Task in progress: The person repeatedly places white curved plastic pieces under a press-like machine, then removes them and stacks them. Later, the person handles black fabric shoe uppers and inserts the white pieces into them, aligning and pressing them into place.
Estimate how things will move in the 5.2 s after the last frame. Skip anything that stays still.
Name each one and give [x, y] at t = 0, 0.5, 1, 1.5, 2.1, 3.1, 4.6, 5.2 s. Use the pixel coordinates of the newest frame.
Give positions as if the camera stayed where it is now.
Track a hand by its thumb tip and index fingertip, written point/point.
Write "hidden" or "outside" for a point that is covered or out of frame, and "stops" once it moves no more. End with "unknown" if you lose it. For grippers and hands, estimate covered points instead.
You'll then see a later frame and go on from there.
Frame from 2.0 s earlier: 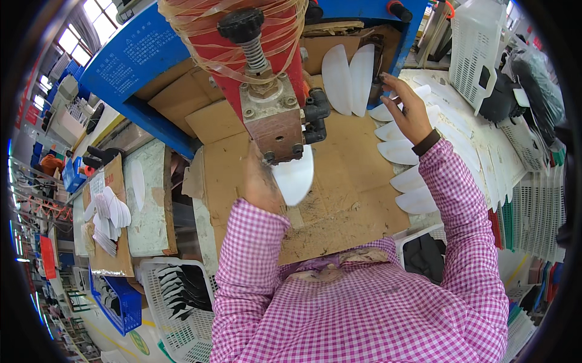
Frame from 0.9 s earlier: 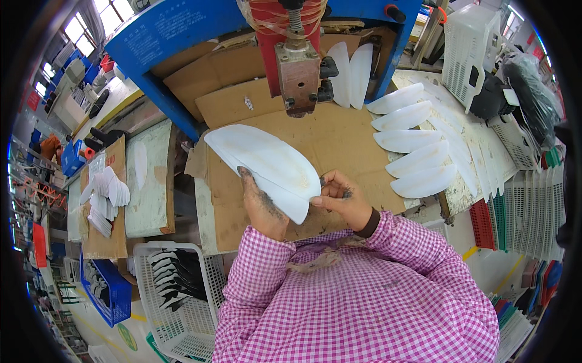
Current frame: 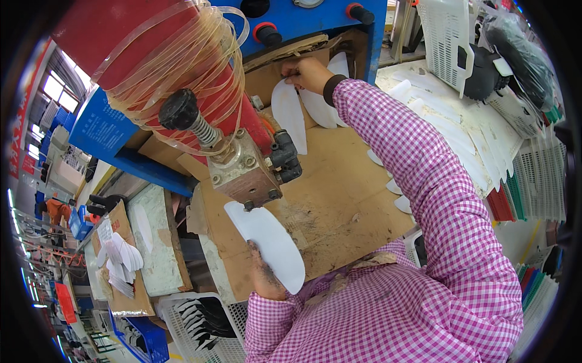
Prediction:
stack of white curved pieces: [269, 243] [293, 241] [295, 218] [274, 230] [254, 225] [265, 246] [270, 203] [266, 232]
white curved piece: [288, 113] [281, 97] stops
white curved piece: hidden hidden hidden hidden [261, 219] [244, 135] hidden [248, 151]
left hand: [250, 243]/[265, 230] [264, 248]/[294, 234] [258, 206]/[287, 190] [245, 229]/[270, 217] [243, 228]/[259, 209] [246, 247]/[266, 236] [231, 183]/[253, 168] [250, 233]/[267, 217]
right hand: [288, 81]/[287, 75] [301, 83]/[295, 71] [338, 103]/[332, 87] [369, 145]/[364, 130] [310, 257]/[310, 227] [289, 114]/[282, 104] [375, 135]/[370, 121] [338, 258]/[331, 226]

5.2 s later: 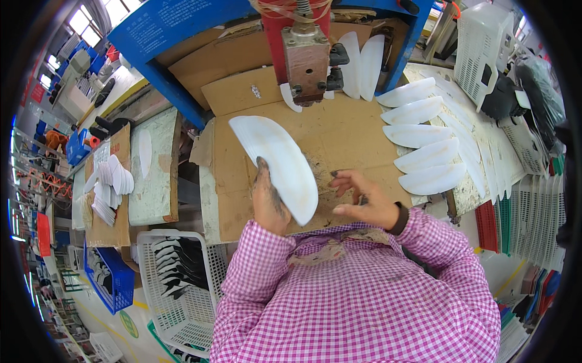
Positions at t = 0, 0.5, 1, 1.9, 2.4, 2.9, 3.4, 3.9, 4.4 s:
stack of white curved pieces: [276, 167] [248, 179] [236, 201] [300, 185] [300, 137] [298, 187] [249, 164] [233, 191] [221, 221]
white curved piece: hidden [261, 136] [261, 92] [257, 75] stops
white curved piece: hidden hidden hidden hidden hidden hidden [254, 161] [231, 134] [235, 88]
left hand: [261, 162]/[279, 155] [231, 171]/[242, 162] [223, 199]/[235, 192] [273, 185]/[304, 183] [267, 103]/[291, 102] [269, 177]/[291, 178] [241, 160]/[249, 150] [218, 187]/[225, 177] [211, 220]/[220, 213]
right hand: [339, 210]/[339, 178] [324, 141]/[326, 136] [269, 54]/[265, 53] [330, 91]/[325, 78] [398, 122]/[398, 109] [384, 154]/[382, 140] [294, 210]/[299, 181] [281, 107]/[281, 102] [241, 58]/[236, 56]

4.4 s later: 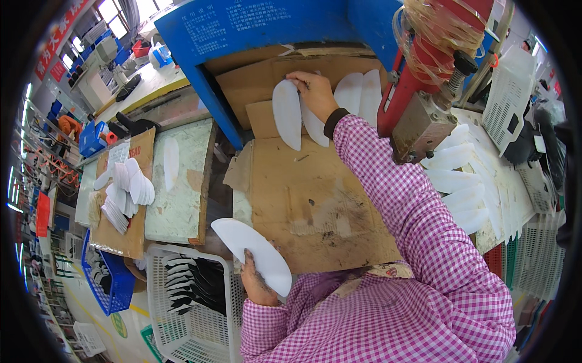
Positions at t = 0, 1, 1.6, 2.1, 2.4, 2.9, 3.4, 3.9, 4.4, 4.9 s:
stack of white curved pieces: [256, 251] [368, 217] [345, 191] [323, 208] [288, 199] [245, 217] [241, 249] [282, 239] [350, 224] [360, 191]
white curved piece: hidden hidden hidden hidden [292, 195] [272, 151] [258, 125] stops
left hand: [247, 250]/[254, 243] [358, 212]/[363, 206] [331, 173]/[343, 173] [308, 204]/[331, 196] [279, 197]/[284, 185] [244, 220]/[239, 205] [223, 254]/[236, 240] [262, 248]/[270, 238] [327, 229]/[340, 222] [333, 165]/[332, 158]
right hand: [295, 81]/[289, 78] [451, 183]/[454, 169] [436, 190]/[438, 177] [378, 249]/[377, 227] [326, 250]/[330, 235] [327, 151]/[325, 145] [264, 88]/[260, 85] [269, 98]/[259, 84] [401, 176]/[400, 163] [439, 194]/[436, 188]

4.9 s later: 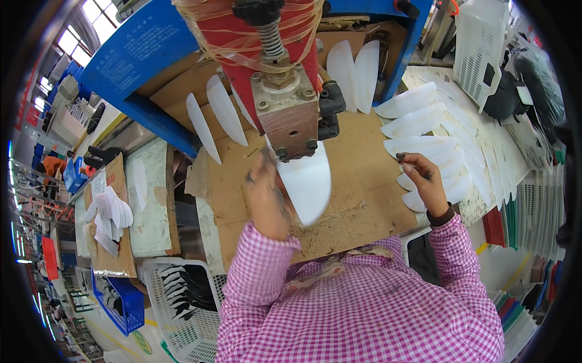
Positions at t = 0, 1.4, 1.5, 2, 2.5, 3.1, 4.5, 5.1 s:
stack of white curved pieces: [305, 180] [158, 230] [161, 224] [162, 202] [187, 155] [194, 143] stops
left hand: [263, 161]/[267, 151] [151, 228]/[154, 223] [153, 223]/[156, 219] [154, 202]/[157, 195] [183, 161]/[185, 154] [174, 161]/[181, 154] [200, 305]/[197, 306] [258, 201]/[255, 187]
right hand: [405, 166]/[402, 159] [371, 203]/[369, 196] [371, 203]/[369, 197] [363, 208]/[361, 202] [371, 208]/[370, 203] [372, 214]/[371, 207] [338, 251]/[332, 241] [453, 256]/[447, 258]

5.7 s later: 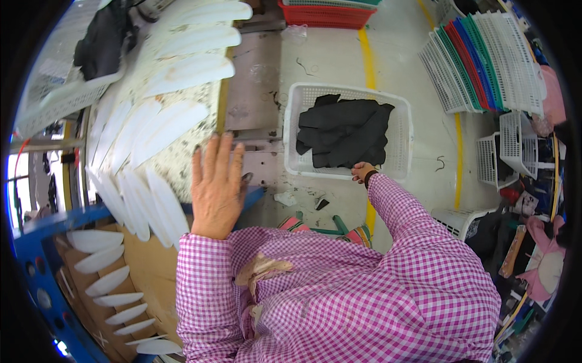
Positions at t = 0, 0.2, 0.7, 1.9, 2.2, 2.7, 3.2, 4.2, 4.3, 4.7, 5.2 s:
large bundle of black shoe uppers: [346, 132] [346, 132] [343, 135] [339, 154] [335, 181] [332, 181] [336, 189] [342, 183] [343, 183] [344, 174] [369, 130]
white plastic basket: [349, 133] [349, 133] [349, 133] [345, 154] [343, 180] [350, 178] stops
left hand: [239, 180]/[237, 147] [243, 178]/[233, 145] [256, 199]/[222, 166] [269, 171]/[232, 146] [261, 188]/[221, 161] [251, 200]/[204, 179] [247, 200]/[211, 179] [256, 192]/[220, 172] [256, 189]/[222, 168] [262, 185]/[232, 143] [271, 228]/[242, 167]
right hand: [351, 170]/[354, 168] [353, 170]/[356, 164] [355, 145]/[351, 130] [343, 159]/[342, 140] [336, 191]/[338, 175] [319, 174]/[307, 159] [325, 176]/[329, 176] [329, 181]/[328, 181] [335, 181]/[334, 179] [351, 164]/[350, 153] [404, 128]/[402, 120]

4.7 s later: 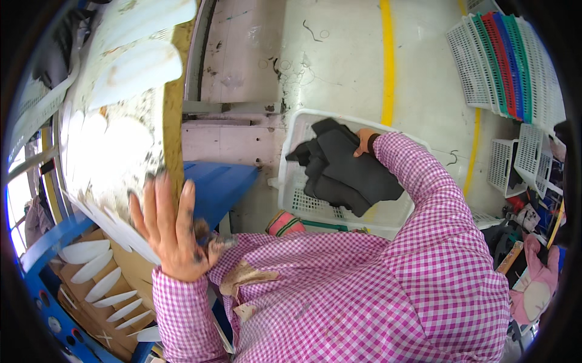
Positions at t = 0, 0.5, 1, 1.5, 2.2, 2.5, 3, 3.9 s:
large bundle of black shoe uppers: [346, 165] [382, 130] hidden outside [212, 337] [208, 334] [214, 325] [205, 318]
left hand: [225, 238]/[183, 182] [229, 315]/[173, 288] outside outside/[167, 360] [207, 343]/[201, 326] [215, 339]/[212, 325] [226, 338]/[225, 329] [200, 344]/[184, 334]
right hand: [356, 155]/[356, 141] [427, 138]/[426, 123] unknown

